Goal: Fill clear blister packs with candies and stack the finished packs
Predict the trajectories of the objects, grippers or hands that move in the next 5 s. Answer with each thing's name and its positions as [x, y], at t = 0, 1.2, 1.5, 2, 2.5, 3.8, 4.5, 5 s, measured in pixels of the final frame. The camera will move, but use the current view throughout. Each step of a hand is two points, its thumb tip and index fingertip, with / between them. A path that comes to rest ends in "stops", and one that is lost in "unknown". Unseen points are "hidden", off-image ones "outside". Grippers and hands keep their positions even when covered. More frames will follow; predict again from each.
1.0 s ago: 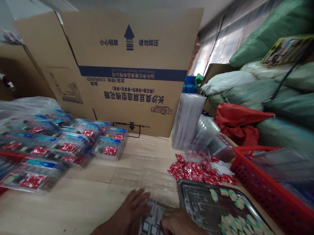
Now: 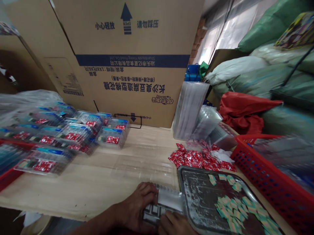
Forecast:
clear blister pack with grey compartments: [164, 206] outside outside outside stops
small stack of green-edged candy sachets: hidden hidden hidden [212, 178] [203, 187] [210, 194] [208, 193] [205, 190]
left hand: outside/[157, 209] [126, 185]/[124, 185] [134, 182]/[133, 181] [151, 182]/[150, 180] [205, 185]/[199, 183] [209, 199]/[203, 190] [206, 194]/[203, 190] [203, 194]/[200, 189]
right hand: [156, 223]/[163, 227] outside outside [211, 178]/[212, 179] [206, 194]/[204, 186] [216, 194]/[213, 196] [209, 192]/[204, 193] [206, 192]/[201, 191]

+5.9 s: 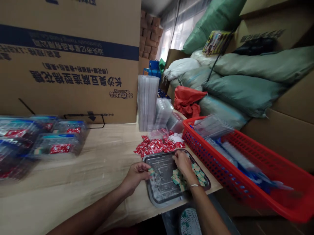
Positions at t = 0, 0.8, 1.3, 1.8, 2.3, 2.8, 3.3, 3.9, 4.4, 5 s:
small stack of green-edged candy sachets: [151, 171] [135, 175] [113, 174] stops
left hand: [154, 175]/[150, 170] [122, 183]/[123, 175] [109, 188]/[113, 170] [114, 190]/[117, 174] [113, 185]/[117, 171] [147, 182]/[152, 175] [159, 172]/[155, 174] [158, 171]/[156, 171] [154, 173]/[152, 172] [155, 172]/[152, 171]
right hand: [173, 155]/[174, 158] [136, 174]/[137, 172] [117, 175]/[112, 176] [167, 165]/[166, 163] [177, 156]/[175, 157] [179, 162]/[177, 161] [174, 166]/[172, 166] [156, 172]/[153, 173] [174, 165]/[174, 166] [155, 173]/[148, 170]

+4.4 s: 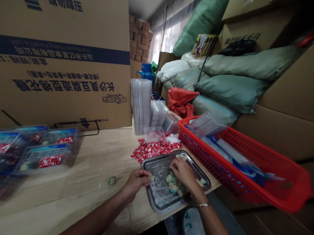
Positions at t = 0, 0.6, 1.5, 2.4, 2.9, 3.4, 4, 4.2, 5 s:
small stack of green-edged candy sachets: [152, 178] [150, 177] [152, 175] [146, 174] [143, 180] [123, 196] outside outside hidden
left hand: [153, 178]/[151, 177] [153, 177]/[151, 175] [152, 175]/[150, 173] [149, 177]/[145, 172] [144, 180]/[143, 177] [109, 202]/[111, 196] [93, 224]/[100, 222] [93, 225]/[98, 223] [99, 224]/[102, 222]
right hand: [173, 167]/[172, 168] [154, 178]/[146, 176] [156, 171]/[156, 172] [171, 175]/[170, 175] [143, 180]/[143, 181] [126, 193]/[126, 192] outside [103, 223]/[102, 229] [164, 173]/[163, 177]

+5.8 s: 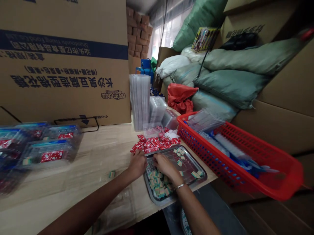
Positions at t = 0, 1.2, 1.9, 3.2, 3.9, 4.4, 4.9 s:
small stack of green-edged candy sachets: hidden [146, 165] [142, 164] [134, 173] [121, 176] [91, 200] [72, 186]
left hand: [146, 163]/[146, 164] [145, 165]/[144, 164] [143, 163]/[141, 164] [137, 176]/[135, 174] [125, 177]/[124, 176] [105, 200]/[104, 198] [67, 203]/[66, 194]
right hand: [155, 164]/[153, 163] [161, 163]/[160, 162] [144, 165]/[145, 166] [148, 165]/[145, 166] [127, 176]/[129, 177] [107, 196]/[106, 198] [84, 185]/[79, 186]

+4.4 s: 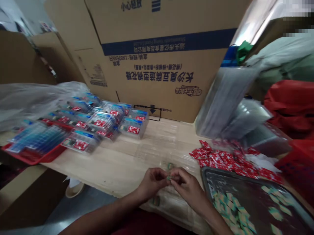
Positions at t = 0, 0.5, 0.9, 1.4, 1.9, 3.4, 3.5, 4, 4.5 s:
small stack of green-edged candy sachets: [169, 178] [148, 155] [137, 159] hidden hidden [140, 156] stops
left hand: [174, 184]/[168, 180] [138, 164]/[138, 157] [137, 165]/[136, 158] [142, 171]/[143, 159] [142, 166]/[146, 162] [214, 183]/[210, 178] [213, 183]/[211, 179] [210, 184]/[206, 177] [212, 180]/[209, 174]
right hand: [172, 181]/[170, 181] [150, 159]/[147, 158] [140, 158]/[136, 158] [151, 159]/[147, 158] [270, 190]/[265, 185] [226, 181]/[225, 182] [217, 182]/[216, 184] [228, 174]/[228, 176] [209, 175]/[210, 178]

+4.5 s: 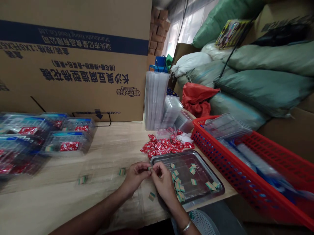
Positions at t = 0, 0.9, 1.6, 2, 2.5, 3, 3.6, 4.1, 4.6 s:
small stack of green-edged candy sachets: [150, 169] [144, 174] [135, 172] [118, 176] [102, 151] [104, 151] hidden hidden [109, 152]
left hand: [152, 172]/[151, 167] [148, 178]/[146, 176] [138, 175]/[135, 170] [125, 176]/[125, 172] [97, 157]/[97, 152] [101, 155]/[107, 151] [105, 151]/[106, 156] [117, 149]/[117, 148] [156, 171]/[159, 171]
right hand: [151, 168]/[152, 170] [146, 173]/[147, 177] [146, 171]/[145, 174] [128, 173]/[126, 177] [109, 152]/[106, 153] [108, 151]/[105, 151] [149, 156]/[148, 157] [196, 164]/[195, 166] [193, 171]/[193, 171]

